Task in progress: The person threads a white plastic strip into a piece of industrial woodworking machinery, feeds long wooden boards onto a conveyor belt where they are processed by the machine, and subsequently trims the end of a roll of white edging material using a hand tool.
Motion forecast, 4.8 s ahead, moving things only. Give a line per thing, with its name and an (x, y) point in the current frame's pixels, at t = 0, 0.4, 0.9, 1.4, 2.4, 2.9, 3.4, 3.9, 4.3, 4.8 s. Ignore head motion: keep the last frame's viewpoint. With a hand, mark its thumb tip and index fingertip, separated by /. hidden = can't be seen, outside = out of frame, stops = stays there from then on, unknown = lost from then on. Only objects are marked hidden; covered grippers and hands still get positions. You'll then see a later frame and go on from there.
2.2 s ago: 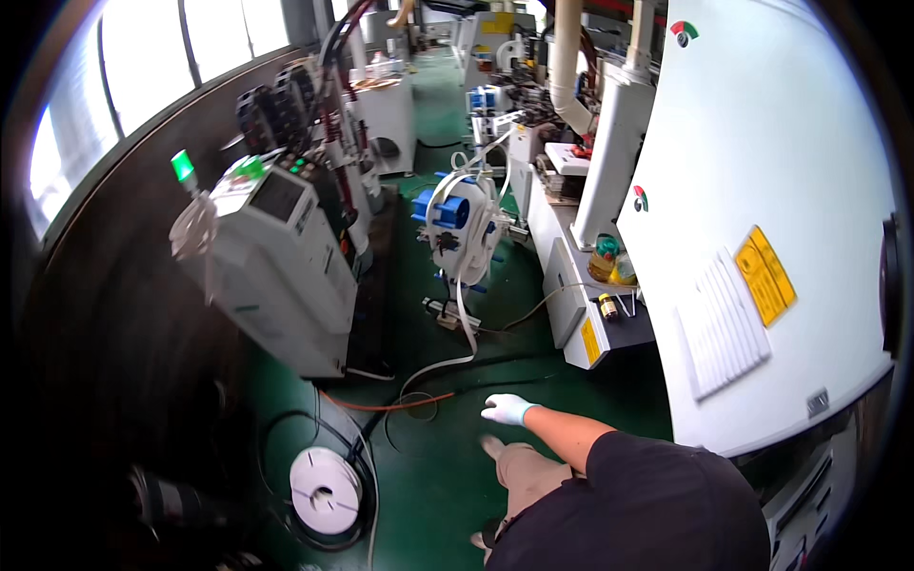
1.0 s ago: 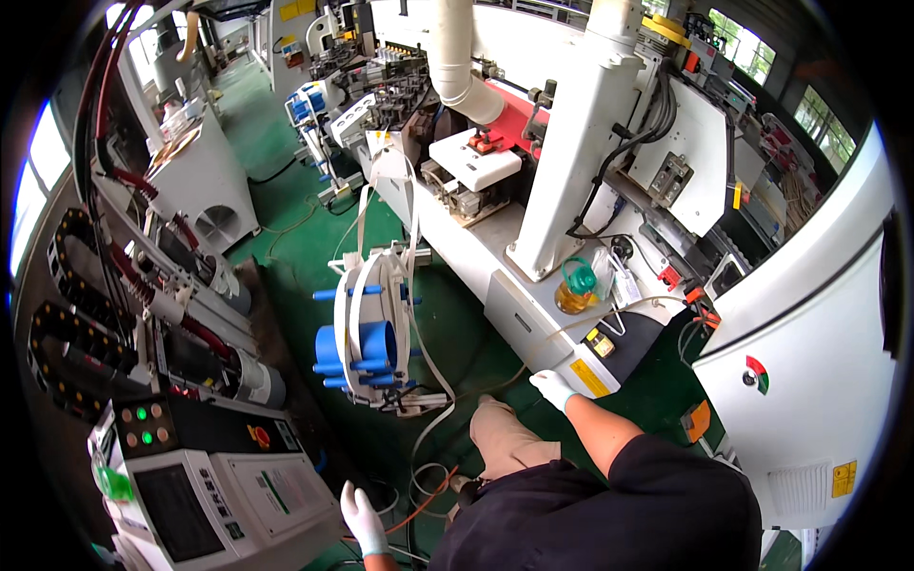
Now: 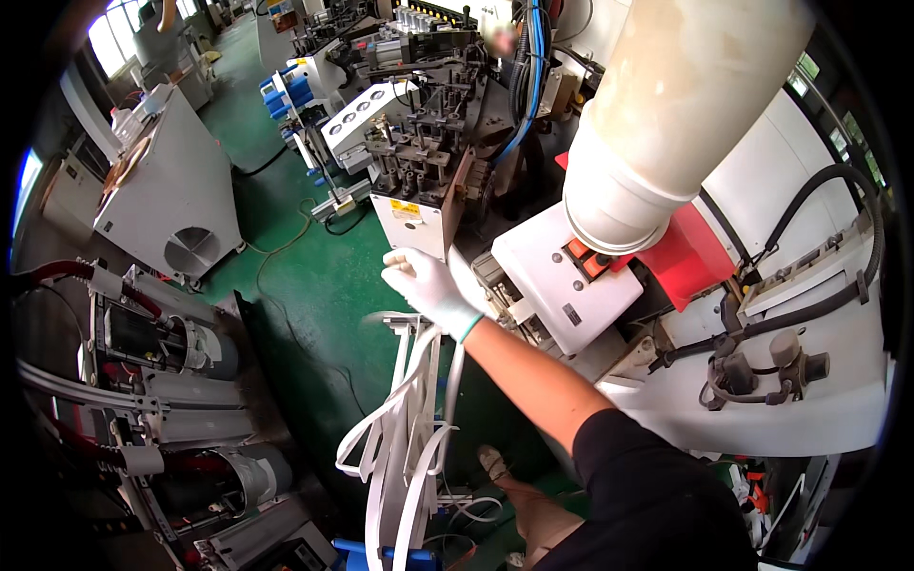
long white edge banding strip: (407, 378) (382, 394) (420, 490) (443, 486) (563, 567) (386, 506) (465, 411) (501, 522) (483, 546) (387, 436)
left hand: outside outside outside/(380, 569) outside/(385, 568) outside outside outside/(387, 550) (303, 519)/(303, 507) (270, 482)/(279, 485) (251, 442)/(253, 445)
right hand: (397, 267)/(401, 261) (407, 390)/(413, 377) (403, 425)/(406, 417) (442, 473)/(433, 452) outside outside/(458, 556) (463, 502)/(456, 489) (453, 551)/(462, 540) (482, 537)/(490, 537) (474, 462)/(481, 450)

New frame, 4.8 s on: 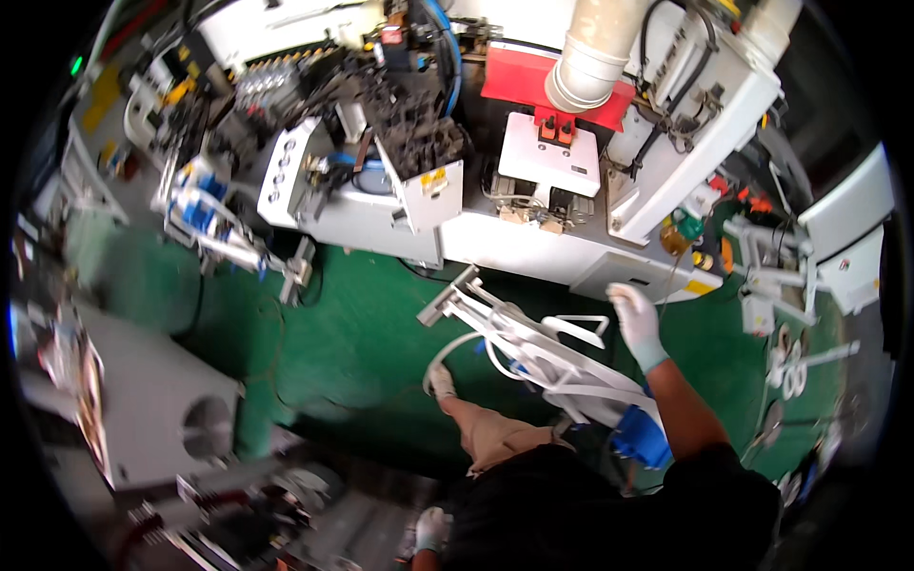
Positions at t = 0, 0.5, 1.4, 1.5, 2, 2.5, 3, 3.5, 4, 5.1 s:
long white edge banding strip: (550, 357) (499, 345) (579, 266) (584, 258) (626, 302) (666, 495) (770, 528) (675, 223) (592, 456) (593, 362)
left hand: (438, 510)/(439, 512) (317, 413)/(322, 414) (448, 306)/(459, 329) (405, 268)/(405, 284) (295, 172)/(289, 175) (361, 254)/(360, 254) (364, 286)/(372, 289) (495, 278)/(600, 212) (673, 169)/(688, 172) (516, 276)/(542, 281)
right hand: (617, 303)/(611, 295) (501, 395)/(506, 396) (707, 192)/(737, 194) (740, 234)/(763, 237) (765, 372)/(768, 393) unknown

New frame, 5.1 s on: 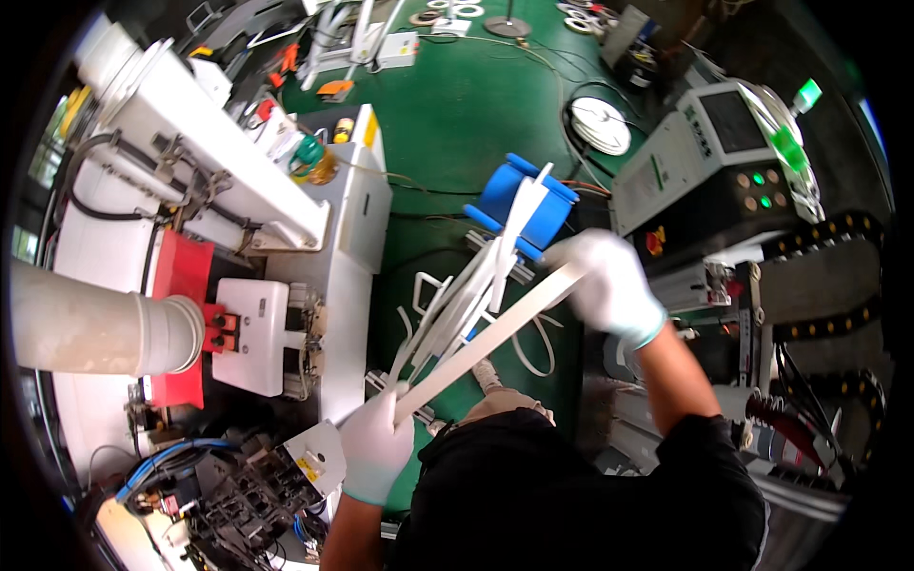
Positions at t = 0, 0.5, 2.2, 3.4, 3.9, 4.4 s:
long white edge banding strip: (486, 340) (472, 368) (327, 459) (371, 447) (479, 401) (352, 432)
short white edge banding offcut: hidden hidden (244, 485) (248, 488) (232, 510) outside
left hand: (402, 412)/(401, 385) (445, 394)/(444, 392) (338, 500)/(337, 498) (246, 491)/(247, 491) (235, 515)/(239, 519) outside
right hand: (578, 268)/(561, 255) (455, 345)/(424, 307) (314, 451)/(317, 451) (345, 429)/(346, 427) (396, 412)/(399, 417) (351, 453)/(361, 445)

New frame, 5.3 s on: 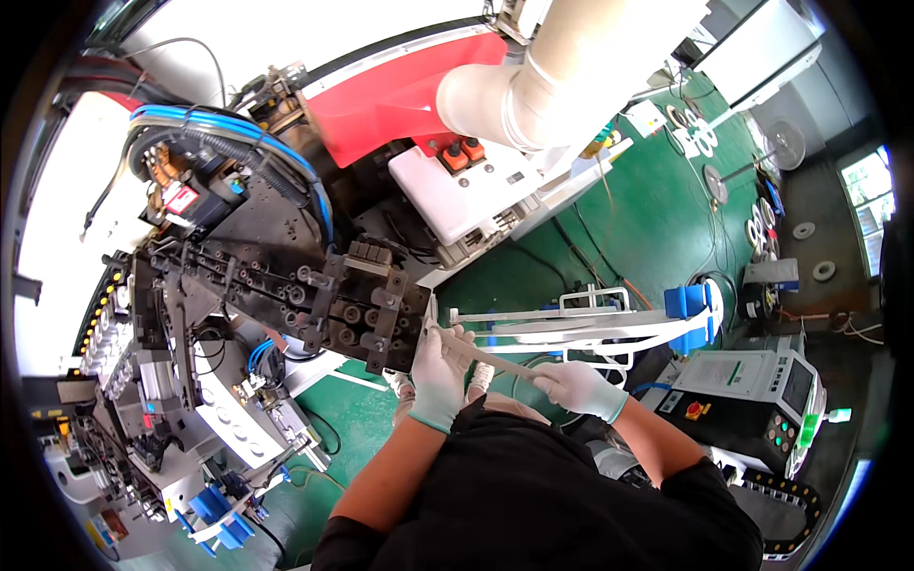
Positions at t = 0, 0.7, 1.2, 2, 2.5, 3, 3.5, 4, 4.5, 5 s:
long white edge banding strip: (500, 363) (464, 321) (488, 340) (487, 334) (499, 313) (501, 301) (471, 320) (464, 326) (470, 332) (498, 321)
left hand: (426, 330)/(444, 327) (430, 309)/(456, 307) (454, 339)/(462, 329) (318, 295)/(322, 286) (337, 303)/(339, 291) (335, 305)/(338, 298) (333, 305)/(332, 299) (333, 307)/(336, 296) (276, 330)/(275, 315) (351, 339)/(372, 342)
right hand: (534, 382)/(530, 383) (480, 329)/(482, 326) (510, 353)/(516, 356) (489, 335)/(490, 340) (504, 350)/(509, 355) (511, 341)/(510, 339) (466, 332)/(456, 322) (458, 347)/(461, 332) (448, 337)/(457, 329) (470, 339)/(480, 330)

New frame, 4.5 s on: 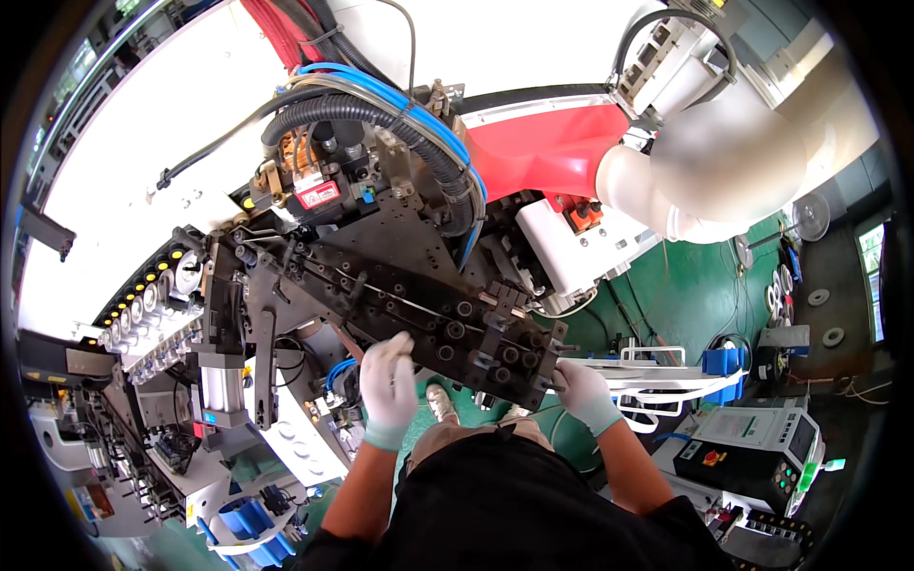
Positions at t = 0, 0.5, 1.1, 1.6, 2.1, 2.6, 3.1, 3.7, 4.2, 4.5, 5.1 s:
long white edge banding strip: (557, 374) (581, 367) (589, 367) (596, 375) (597, 373) (653, 434) (708, 453) (820, 318) (776, 323) (770, 316) (743, 388)
left hand: (408, 358)/(410, 342) (445, 369)/(463, 373) (464, 378)/(480, 384) (460, 382)/(466, 383) (527, 393)/(531, 394) (659, 429)/(667, 432) (685, 410)/(694, 417) (683, 375)/(678, 368) (686, 358)/(674, 343) (722, 388)/(711, 370) (770, 373)/(760, 366)
right hand: (556, 379)/(559, 372) (570, 381)/(577, 374) (588, 385)/(592, 379) (609, 411)/(620, 384) (584, 516)/(590, 508) (599, 546)/(602, 541) (745, 448)/(743, 451) (868, 343)/(867, 338) (815, 296)/(814, 295) (792, 282)/(796, 279) (746, 342)/(738, 334)

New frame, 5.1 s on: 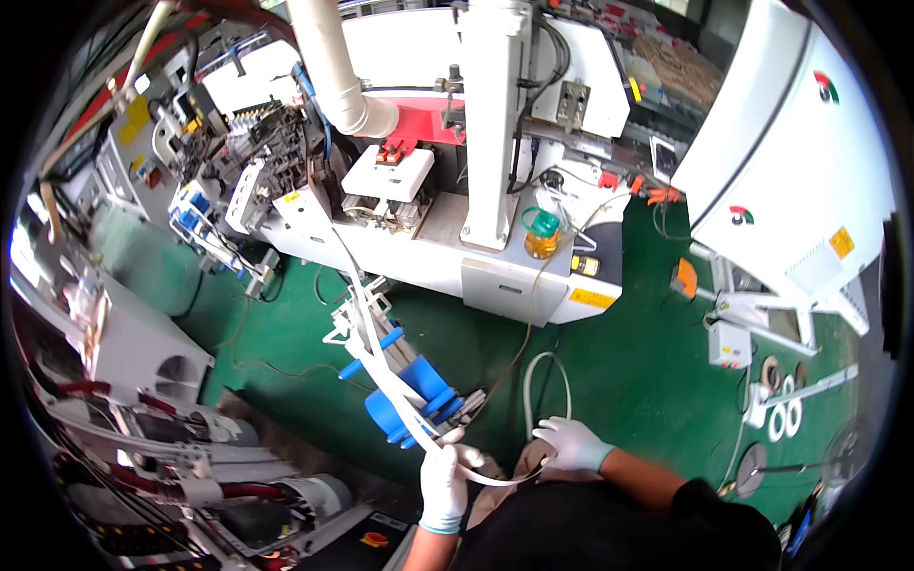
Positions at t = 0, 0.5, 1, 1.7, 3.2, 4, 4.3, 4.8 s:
long white edge banding strip: (428, 445) (439, 454) (451, 439) hidden hidden hidden hidden hidden
left hand: (446, 444)/(458, 429) (464, 452)/(459, 451) (481, 506)/(472, 505) (633, 365)/(628, 366) (718, 259)/(710, 259) (735, 248)/(729, 252) (719, 182)/(718, 185) (620, 98)/(609, 86)
right hand: (545, 457)/(540, 432) (629, 439)/(632, 420) (738, 458)/(736, 457) (734, 371)/(729, 371) (764, 221)/(756, 207) (713, 152)/(710, 149) (693, 136)/(688, 138) (655, 110)/(649, 110)

